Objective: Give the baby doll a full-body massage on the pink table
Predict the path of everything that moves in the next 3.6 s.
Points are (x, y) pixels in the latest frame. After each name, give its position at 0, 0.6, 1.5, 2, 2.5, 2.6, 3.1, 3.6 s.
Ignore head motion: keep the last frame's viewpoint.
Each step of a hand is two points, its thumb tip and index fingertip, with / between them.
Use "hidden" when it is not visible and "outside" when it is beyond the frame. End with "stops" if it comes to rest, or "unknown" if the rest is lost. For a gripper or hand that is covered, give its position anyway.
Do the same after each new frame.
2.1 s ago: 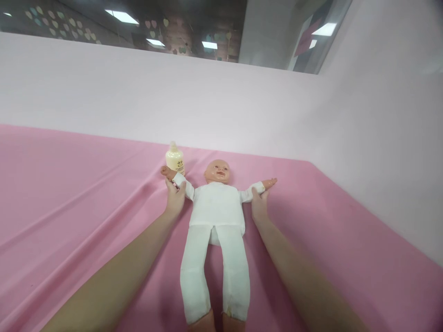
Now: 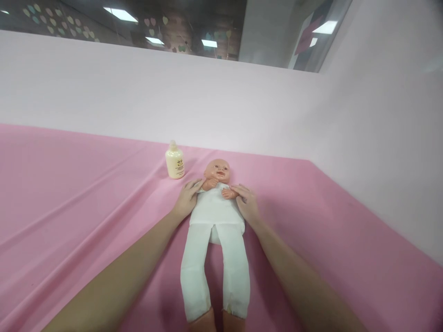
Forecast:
left hand: (195, 192)/(206, 180) (202, 190)/(205, 180) (200, 187)/(202, 178) (196, 188)/(200, 177) (192, 189)/(195, 178) (191, 189)/(194, 178) (185, 184)/(185, 175) (203, 190)/(205, 178)
right hand: (240, 197)/(229, 187) (240, 198)/(233, 183) (240, 198)/(235, 182) (240, 193)/(238, 181) (249, 189)/(248, 178) (251, 189)/(250, 178) (256, 189)/(257, 176) (238, 194)/(235, 183)

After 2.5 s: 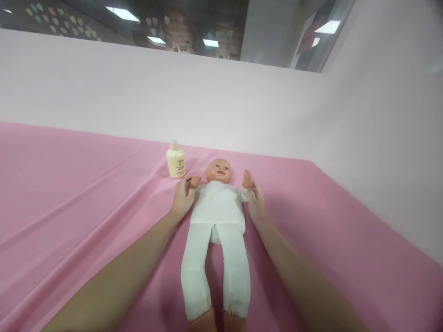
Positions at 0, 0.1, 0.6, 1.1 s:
left hand: (193, 189)/(195, 178) (191, 189)/(194, 178) (186, 184)/(186, 174) (203, 190)/(206, 178)
right hand: (249, 189)/(249, 178) (251, 189)/(251, 178) (257, 190)/(258, 177) (239, 194)/(236, 183)

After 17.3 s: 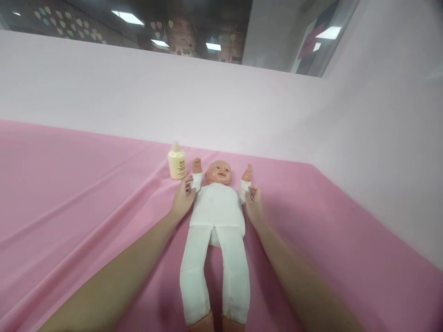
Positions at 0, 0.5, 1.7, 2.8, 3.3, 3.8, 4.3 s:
right hand: (246, 193)/(249, 187) (241, 195)/(240, 186) (245, 195)/(248, 181) (244, 199)/(244, 193) (245, 192)/(248, 184) (244, 193)/(244, 185) (246, 193)/(245, 201)

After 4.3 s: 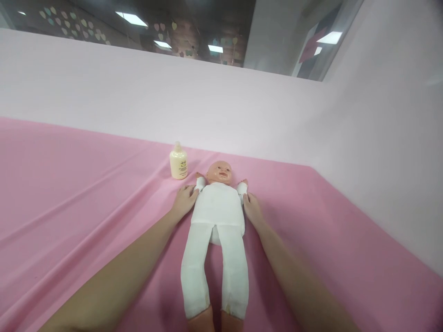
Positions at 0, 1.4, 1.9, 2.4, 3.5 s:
left hand: (199, 190)/(199, 187) (195, 195)/(189, 192) (194, 195)/(188, 192) (195, 194)/(186, 192) (199, 187)/(194, 184)

